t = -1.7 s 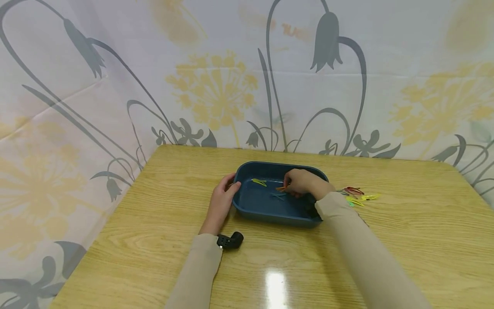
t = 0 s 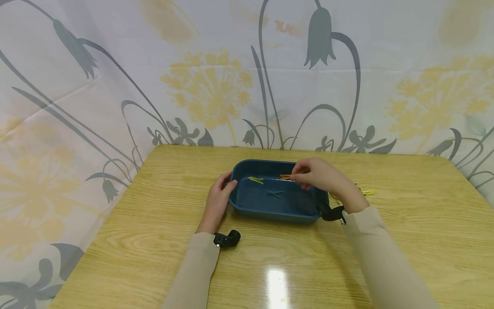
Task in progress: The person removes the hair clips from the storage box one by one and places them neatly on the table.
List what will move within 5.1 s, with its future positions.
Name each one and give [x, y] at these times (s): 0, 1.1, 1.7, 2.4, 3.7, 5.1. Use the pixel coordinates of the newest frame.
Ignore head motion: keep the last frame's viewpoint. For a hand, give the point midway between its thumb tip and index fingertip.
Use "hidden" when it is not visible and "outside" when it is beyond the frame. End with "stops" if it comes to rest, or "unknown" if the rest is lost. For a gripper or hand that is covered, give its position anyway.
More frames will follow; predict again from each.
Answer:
orange hair clip: [287, 177] [300, 182] [314, 181] [325, 179] [337, 182] [336, 182]
right hand: [292, 178] [306, 181] [322, 181] [332, 179] [344, 182] [343, 183]

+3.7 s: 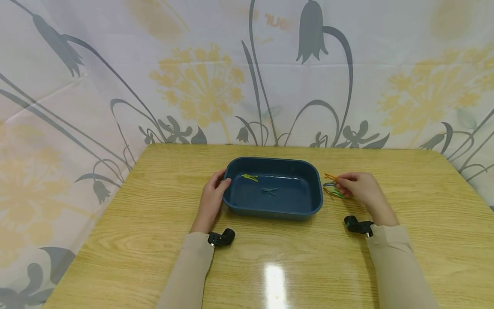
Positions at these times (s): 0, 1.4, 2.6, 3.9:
right hand: [338, 178] [337, 179] [335, 169] [315, 172]

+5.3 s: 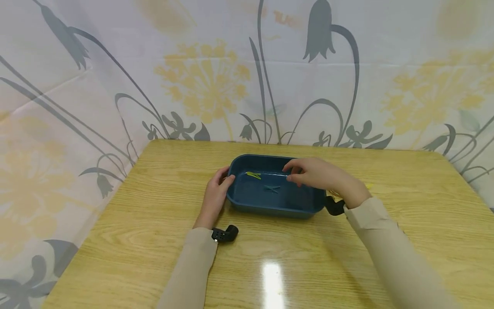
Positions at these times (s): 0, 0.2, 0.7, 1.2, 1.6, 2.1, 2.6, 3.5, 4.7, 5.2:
light blue hair clip: [272, 188] [272, 188] [272, 188] [272, 188] [272, 188] [270, 189] [273, 181] [276, 175] [300, 175] [310, 177]
right hand: [286, 176] [282, 175] [278, 180] [275, 186] [276, 190] [276, 189] [277, 183] [279, 178] [303, 179] [314, 180]

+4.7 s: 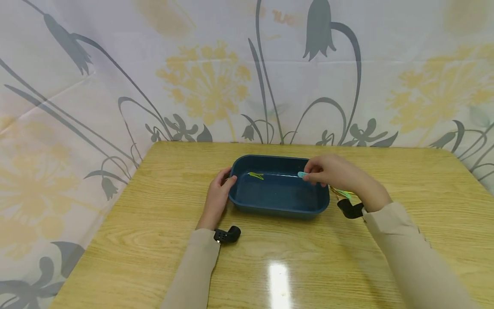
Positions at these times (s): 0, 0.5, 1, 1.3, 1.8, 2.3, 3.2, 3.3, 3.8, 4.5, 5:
light blue hair clip: [303, 175] [313, 177] [324, 175] [334, 172] [345, 172] [360, 166] [373, 177] [374, 179] [378, 181] [374, 183] [372, 182]
right hand: [305, 179] [316, 180] [327, 179] [335, 176] [347, 175] [360, 171] [373, 178] [375, 179] stops

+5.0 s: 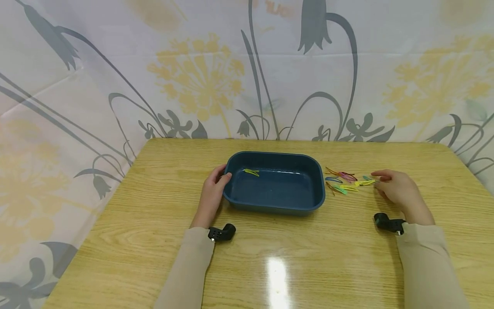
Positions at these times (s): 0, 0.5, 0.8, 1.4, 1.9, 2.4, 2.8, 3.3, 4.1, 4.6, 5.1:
right hand: [372, 178] [371, 173] [369, 172] [365, 173] [369, 171] [366, 164] [359, 160] [352, 157] [337, 159] [327, 161] [311, 171]

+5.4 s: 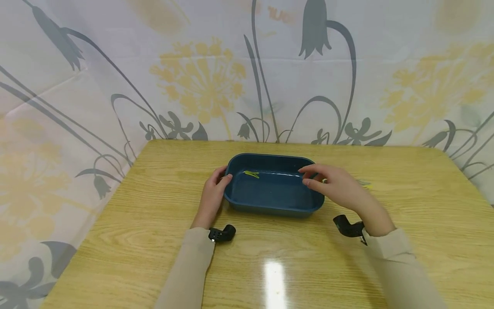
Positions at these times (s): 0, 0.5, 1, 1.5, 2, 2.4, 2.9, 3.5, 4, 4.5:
right hand: [303, 177] [296, 178] [286, 171] [281, 168] [270, 172] [264, 173] [258, 173] stops

